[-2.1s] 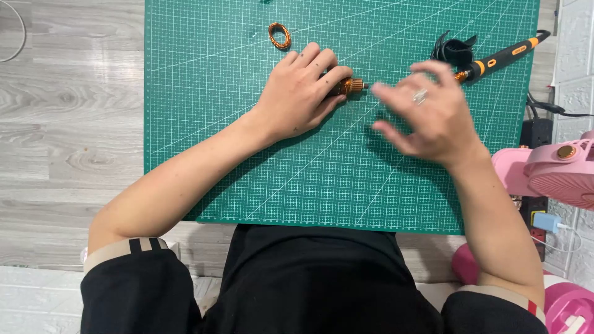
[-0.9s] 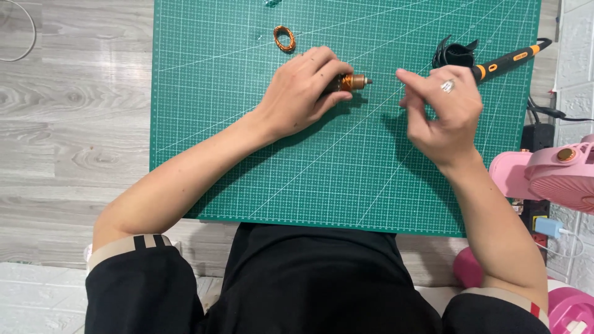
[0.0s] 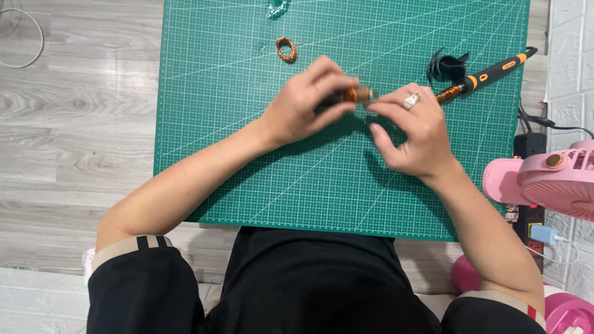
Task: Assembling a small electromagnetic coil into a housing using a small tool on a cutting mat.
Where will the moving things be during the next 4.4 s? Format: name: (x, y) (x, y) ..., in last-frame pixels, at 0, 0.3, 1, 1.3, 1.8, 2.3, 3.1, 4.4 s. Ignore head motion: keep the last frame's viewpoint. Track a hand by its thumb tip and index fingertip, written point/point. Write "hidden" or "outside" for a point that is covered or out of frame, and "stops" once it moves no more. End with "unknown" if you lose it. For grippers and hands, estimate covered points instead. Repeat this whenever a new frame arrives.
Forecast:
copper-wound motor armature: (337, 96) (344, 102) (347, 114) (347, 110) (341, 88) (341, 89) (342, 98) (346, 91)
left hand: (353, 108)/(354, 79) (358, 111)/(362, 87) (363, 127)/(368, 104) (362, 121)/(366, 97) (356, 98)/(360, 69) (356, 96)/(358, 73) (358, 106)/(360, 89) (358, 97)/(363, 80)
right hand: (371, 122)/(370, 110) (347, 127)/(354, 116) (350, 122)/(370, 89) (355, 119)/(362, 101) (356, 126)/(340, 125) (384, 129)/(356, 132) (353, 128)/(343, 115) (370, 126)/(350, 120)

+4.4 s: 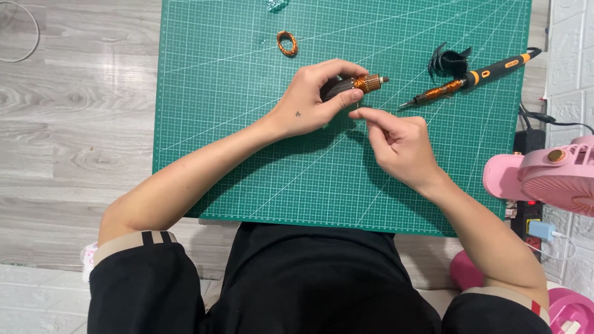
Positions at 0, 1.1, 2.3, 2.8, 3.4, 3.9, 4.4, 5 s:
copper-wound motor armature: (348, 86) (346, 91) (346, 126) (349, 138) (349, 122) (345, 100) (341, 89) (351, 136)
left hand: (361, 92)/(366, 75) (361, 97)/(366, 77) (352, 138)/(363, 119) (358, 147)/(363, 131) (359, 132)/(360, 113) (353, 111)/(353, 90) (354, 98)/(347, 80) (362, 150)/(366, 131)
right hand: (373, 121)/(352, 116) (354, 119)/(351, 103) (372, 126)/(360, 128) (373, 112)/(371, 115) (366, 115)/(376, 122) (378, 113)/(368, 110) (375, 116)/(358, 105) (372, 113)/(368, 112)

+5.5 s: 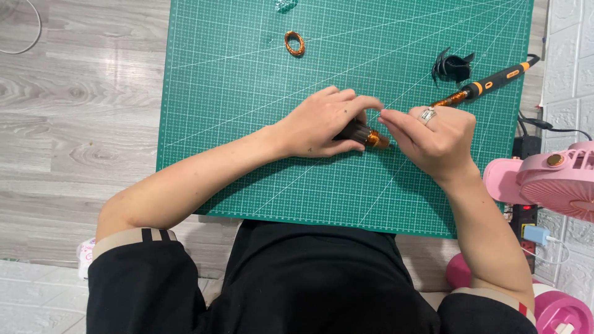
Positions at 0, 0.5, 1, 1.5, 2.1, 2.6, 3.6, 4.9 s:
copper-wound motor armature: (359, 133) (354, 102) (352, 95) (355, 132) (357, 125) (356, 125) (354, 102) (359, 128)
left hand: (364, 148)/(381, 104) (362, 113)/(364, 91) (364, 106)/(362, 87) (363, 149)/(368, 128) (367, 141)/(370, 120) (367, 144)/(370, 121) (363, 114)/(366, 93) (364, 142)/(371, 111)
right hand: (386, 112)/(390, 117) (374, 114)/(372, 117) (392, 111)/(373, 109) (378, 111)/(382, 111) (371, 114)/(380, 118) (373, 117)/(380, 120) (375, 116)/(375, 116) (378, 113)/(380, 114)

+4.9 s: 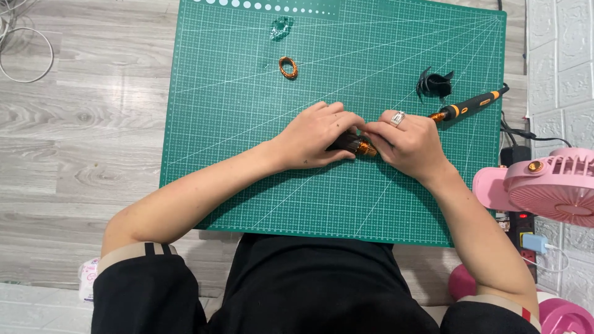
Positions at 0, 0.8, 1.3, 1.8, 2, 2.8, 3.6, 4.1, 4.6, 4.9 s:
copper-wound motor armature: (350, 143) (348, 133) (345, 123) (345, 123) (344, 123) (343, 115) (339, 111) (337, 105) (335, 100) (332, 98)
black and orange soldering iron: (456, 110) (456, 110) (442, 123) (443, 131) (444, 132) (441, 130) (438, 120) (441, 116) stops
left hand: (355, 155)/(360, 127) (354, 137)/(351, 127) (350, 129)/(349, 115) (351, 126)/(352, 114) (351, 127)/(351, 114) (348, 125)/(352, 104) (355, 118)/(352, 102) (353, 110)/(350, 95) (352, 105)/(347, 91) (348, 101)/(343, 87)
right hand: (366, 128)/(368, 129) (362, 129)/(363, 130) (363, 131)/(359, 130) (361, 131)/(360, 131) (363, 130)/(360, 131) (361, 136)/(356, 130) (381, 128)/(378, 122) (389, 121)/(386, 113) stops

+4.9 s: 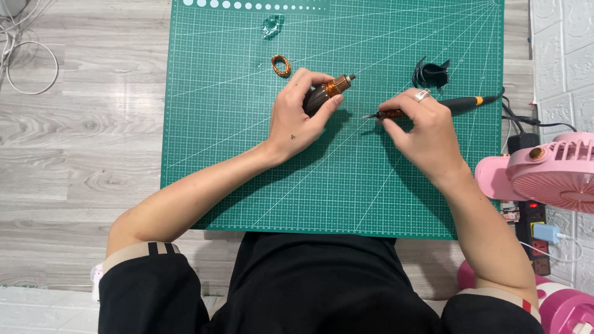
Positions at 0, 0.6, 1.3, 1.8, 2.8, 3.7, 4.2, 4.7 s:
copper-wound motor armature: (323, 93) (328, 104) (340, 125) (353, 157) (346, 127) (348, 119) (348, 122) (349, 123)
black and orange soldering iron: (434, 107) (440, 106) (430, 109) (430, 111) (434, 121) (434, 118) (438, 110) (441, 108)
left hand: (339, 95)/(334, 82) (345, 106)/(343, 90) (358, 134)/(365, 120) (367, 169)/(376, 154) (361, 137)/(370, 117) (359, 124)/(363, 110) (360, 126)/(364, 114) (361, 131)/(363, 117)
right hand: (386, 117)/(382, 109) (391, 103)/(386, 96) (375, 114)/(371, 107) (373, 115)/(368, 110) (383, 143)/(388, 126) (385, 136)/(376, 124) (394, 121)/(385, 126) (401, 118)/(383, 124)

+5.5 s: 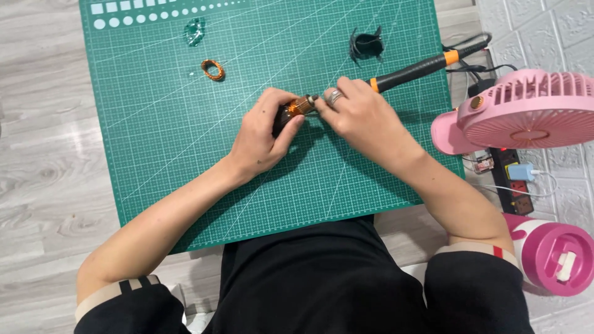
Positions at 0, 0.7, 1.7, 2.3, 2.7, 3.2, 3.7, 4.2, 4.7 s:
copper-wound motor armature: (287, 112) (275, 106) (255, 91) (273, 112) (268, 106) (271, 117) (273, 132) (280, 128) (275, 142)
black and orange soldering iron: (381, 83) (374, 87) (364, 97) (368, 97) (356, 108) (373, 89) (359, 109) (368, 104) (367, 89)
left hand: (301, 116)/(299, 100) (287, 104)/(285, 93) (265, 86)/(265, 85) (288, 116)/(284, 99) (282, 106)/(274, 89) (289, 120)/(285, 107) (298, 128)/(282, 115) (282, 126)/(291, 114) (284, 141)/(294, 136)
right hand: (326, 101)/(321, 105) (323, 95)/(308, 87) (320, 100)/(310, 90) (316, 102)/(310, 95) (309, 129)/(310, 124) (328, 85)/(330, 79) (307, 124)/(316, 126) (320, 129)/(323, 126) (318, 91)/(321, 85)

